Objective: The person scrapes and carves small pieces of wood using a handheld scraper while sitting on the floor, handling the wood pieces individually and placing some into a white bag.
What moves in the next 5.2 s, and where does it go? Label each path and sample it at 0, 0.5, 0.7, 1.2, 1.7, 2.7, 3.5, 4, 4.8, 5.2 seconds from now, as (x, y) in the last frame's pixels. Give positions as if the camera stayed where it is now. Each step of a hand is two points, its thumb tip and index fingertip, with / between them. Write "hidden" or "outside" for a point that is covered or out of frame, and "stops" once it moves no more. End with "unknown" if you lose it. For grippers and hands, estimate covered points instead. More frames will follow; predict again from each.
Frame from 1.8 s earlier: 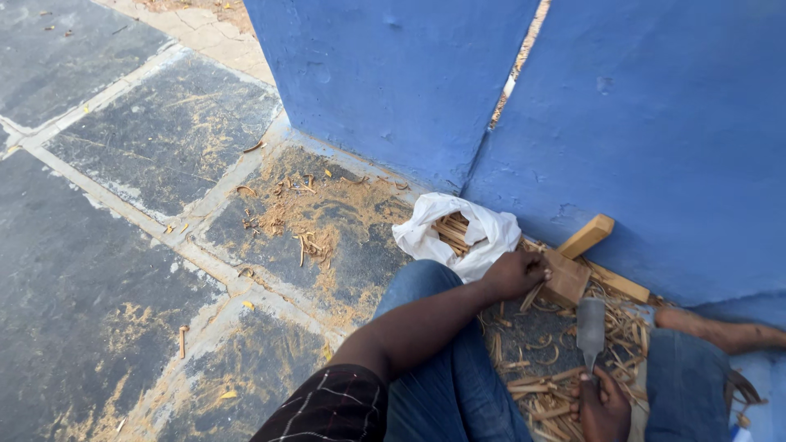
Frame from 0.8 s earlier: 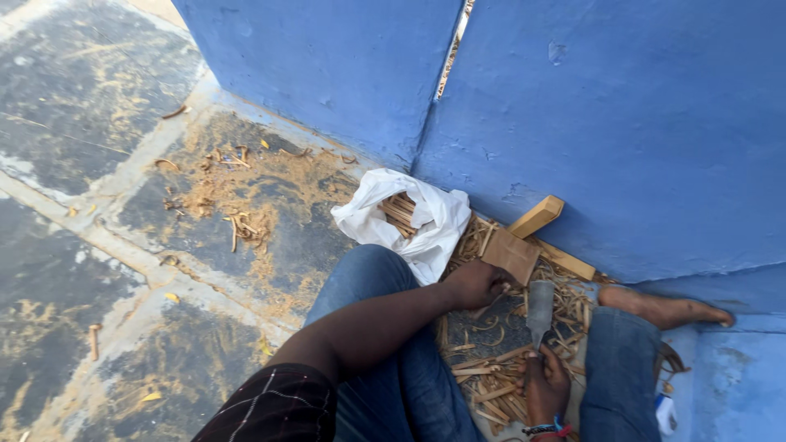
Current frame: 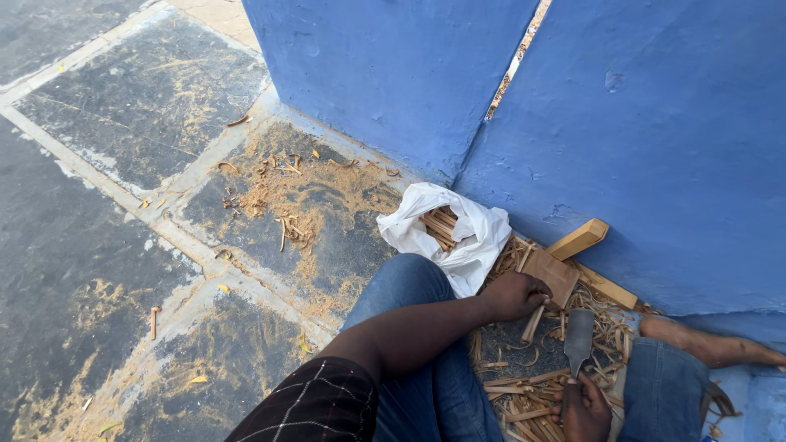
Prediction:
wide-bladed metal chisel scraper: (576, 360) (584, 359) (587, 361) (580, 370) (577, 378) (572, 380) (557, 368) (565, 365) (573, 361) (575, 363)
thin short wooden strip: (534, 320) (548, 325) (545, 333) (552, 312) (553, 287) (541, 308) (528, 305) (541, 292) (562, 272) (565, 272)
left hand: (547, 300)/(548, 297) (547, 305)/(548, 300) (550, 312)/(557, 305) (537, 307)/(546, 300) (528, 306)/(534, 304) (524, 300)/(537, 291) (515, 286)/(527, 289) (531, 278)/(539, 272) (542, 292)/(552, 284) (541, 293)/(556, 283)
right hand: (571, 383)/(576, 376) (574, 376)/(579, 368) (583, 385)/(586, 372) (572, 390)/(572, 383) (569, 401)/(572, 390) (563, 404)/(567, 393) (548, 394)/(554, 384) (560, 383)/(565, 373) (566, 383)/(571, 374) (568, 386)/(571, 376)

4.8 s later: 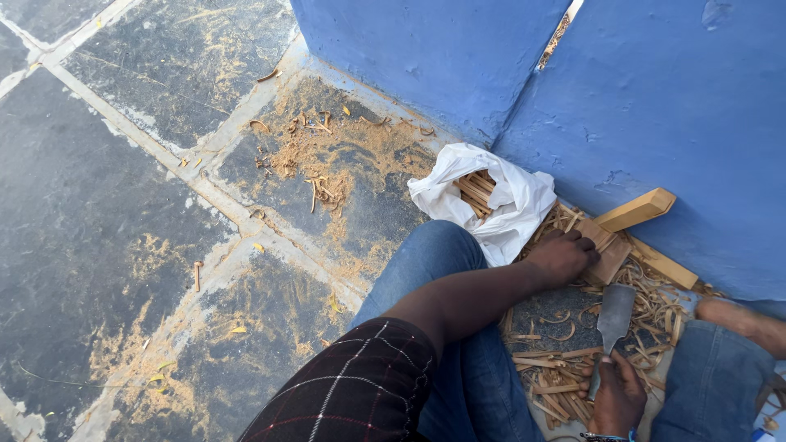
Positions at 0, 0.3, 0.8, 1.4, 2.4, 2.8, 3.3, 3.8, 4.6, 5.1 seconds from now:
wide-bladed metal chisel scraper: (610, 338) (612, 339) (608, 336) (587, 360) (557, 338) (548, 330) (547, 326) (551, 316) (564, 289) (567, 294)
thin short wooden strip: (604, 247) (608, 246) (603, 246) hidden (578, 263) (576, 263) (578, 263) (582, 263) hidden hidden
left hand: (581, 267)/(592, 259) (580, 268)/(596, 258) (580, 268)/(593, 261) (567, 291)/(580, 281) (556, 291)/(578, 271) (552, 285)/(578, 270) (552, 283)/(578, 272) (556, 287)/(584, 270) (562, 299)/(585, 289) (565, 298)/(587, 287)
right hand: (602, 359)/(607, 350) (603, 362)/(607, 352) (600, 359)/(603, 351) (565, 392)/(584, 377) (542, 360)/(552, 346) (542, 354)/(545, 338) (541, 348)/(543, 334) (548, 333)/(553, 320) (551, 309)/(555, 299) (559, 310)/(561, 300)

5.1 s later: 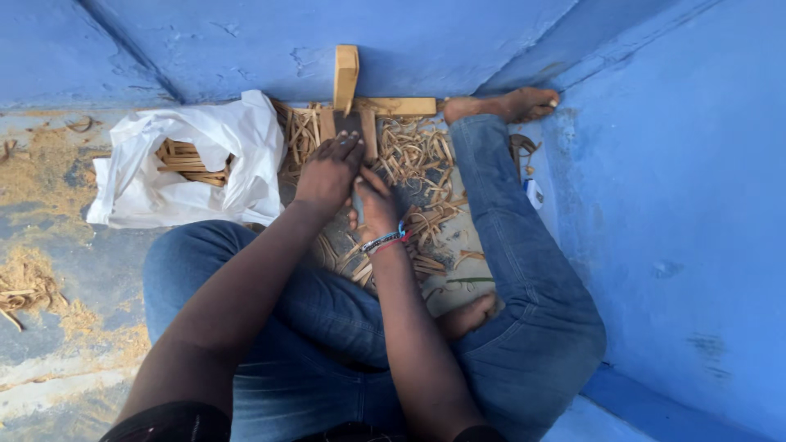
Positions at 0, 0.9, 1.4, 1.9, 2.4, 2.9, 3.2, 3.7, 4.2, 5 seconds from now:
wide-bladed metal chisel scraper: (352, 160) (408, 152) (377, 167) (382, 180) (380, 187) (391, 192) (382, 184) (379, 176) stops
thin short wooden strip: hidden (345, 117) (342, 124) (345, 124) (348, 125) (352, 125) (352, 125) (355, 127) (361, 128) (364, 136)
left hand: (351, 166)/(361, 142) (337, 151)/(348, 136) (343, 155)/(350, 142) (331, 161)/(332, 106) (334, 191)/(331, 143) (336, 198)/(336, 156) (344, 165)/(340, 146) (343, 133)/(345, 122) (345, 123)/(357, 118) (352, 164)/(358, 152)
right hand: (357, 178)/(355, 166) (397, 174)/(409, 157) (373, 190)/(382, 173) (371, 201)/(383, 184) (360, 201)/(376, 180) (379, 214)/(393, 196) (375, 210)/(385, 191) (372, 204)/(383, 186) (365, 203)/(376, 185) (366, 203)/(376, 185)

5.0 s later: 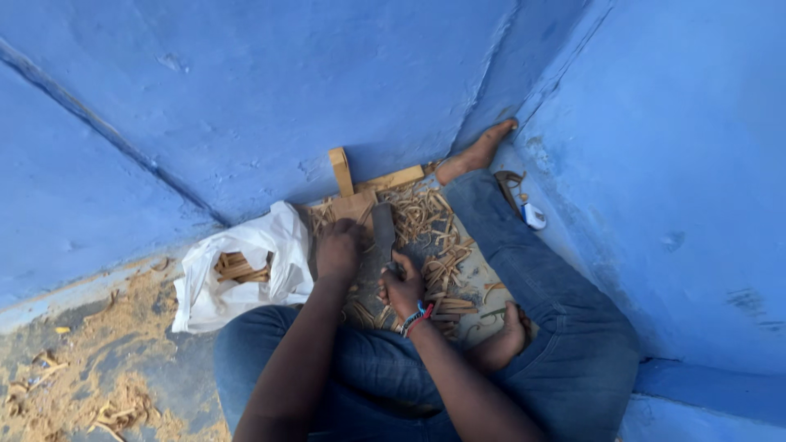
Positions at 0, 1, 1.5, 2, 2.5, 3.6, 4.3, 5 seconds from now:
wide-bladed metal chisel scraper: (387, 246) (385, 248) (385, 245) (342, 265) (359, 287) (386, 236) (404, 276) (400, 229)
thin short wooden strip: (365, 214) (357, 206) (351, 204) hidden hidden (347, 212) stops
left hand: (362, 239)/(365, 228) (357, 232)/(359, 221) (364, 228)/(366, 219) (349, 246)/(352, 235) (353, 273)/(360, 269) (396, 223)/(392, 226) (409, 262)/(411, 266) (380, 231)/(376, 216)
right hand: (385, 269)/(391, 252) (387, 268)/(389, 254) (389, 263)/(392, 249) (372, 307)/(363, 279) (481, 156)/(482, 106) (360, 159)/(353, 140) (614, 349)/(615, 339) (407, 265)/(404, 264)

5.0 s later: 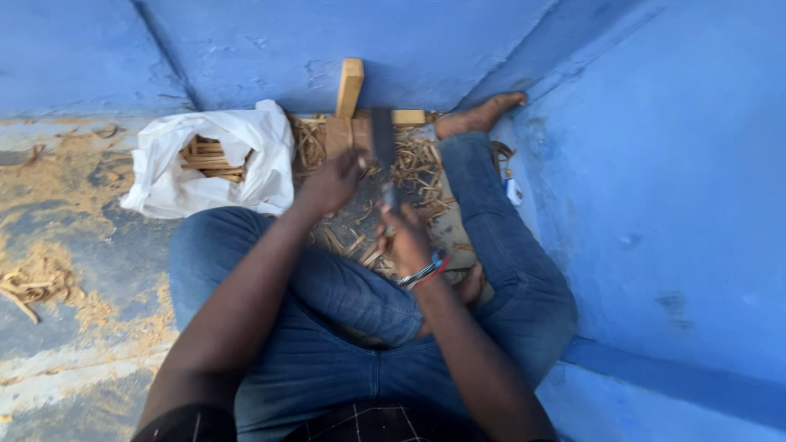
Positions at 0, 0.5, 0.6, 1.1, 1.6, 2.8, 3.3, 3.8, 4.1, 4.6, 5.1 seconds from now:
wide-bladed metal chisel scraper: (386, 167) (393, 183) (387, 179) (377, 201) (368, 208) (356, 207) (359, 210) (359, 212) (357, 207) (359, 213) (358, 181)
left hand: (362, 165)/(359, 147) (343, 164)/(350, 145) (340, 161)/(349, 150) (345, 163)/(345, 140) (339, 166)/(344, 141) (339, 167)/(346, 142) (338, 163)/(341, 148) (334, 163)/(342, 145) (334, 162)/(343, 144) (368, 193)/(372, 184) (392, 166)/(377, 173)
right hand: (385, 207)/(379, 205) (399, 209)/(385, 214) (393, 212)/(381, 213) (382, 225)/(380, 210) (374, 233)/(375, 208) (357, 228)/(361, 209) (363, 230)/(363, 210) (363, 233)/(364, 213) (360, 228)/(361, 209) (361, 231)/(360, 218) (364, 199)/(359, 198)

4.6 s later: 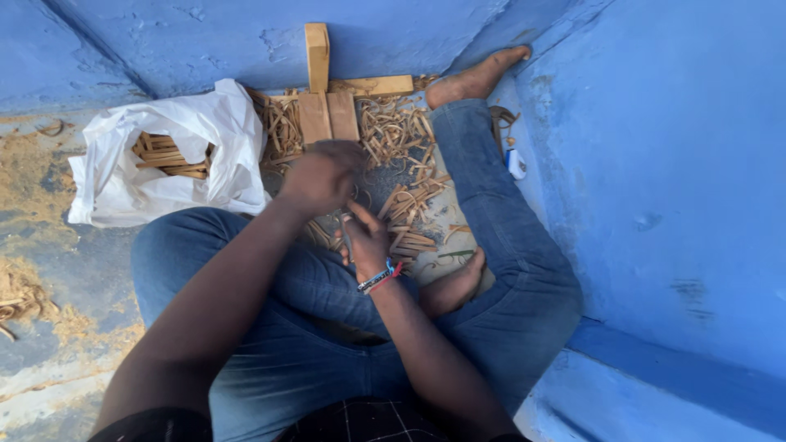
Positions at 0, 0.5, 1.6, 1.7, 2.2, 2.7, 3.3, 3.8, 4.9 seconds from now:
wide-bladed metal chisel scraper: (343, 196) (340, 161) (395, 121) (388, 151) (365, 179) (359, 173) (344, 187) (339, 163) (369, 162)
thin short wooden strip: (327, 115) (327, 115) (315, 98) (312, 101) (316, 101) (318, 104) (324, 104) (324, 104) (317, 98)
left hand: (349, 175)/(354, 165) (375, 143)/(361, 151) (312, 141)/(319, 114) (314, 143)/(323, 122) (307, 131)/(314, 119) (319, 140)/(319, 94) (375, 185)/(367, 186) (374, 154)/(362, 161) (321, 127)/(326, 119)
right hand: (346, 217)/(345, 202) (348, 181)/(343, 179) (392, 160)/(403, 133) (386, 180)/(392, 156) (367, 199)/(369, 180) (359, 200)/(368, 175) (343, 217)/(344, 212) (335, 192)/(335, 190) (367, 192)/(374, 168)

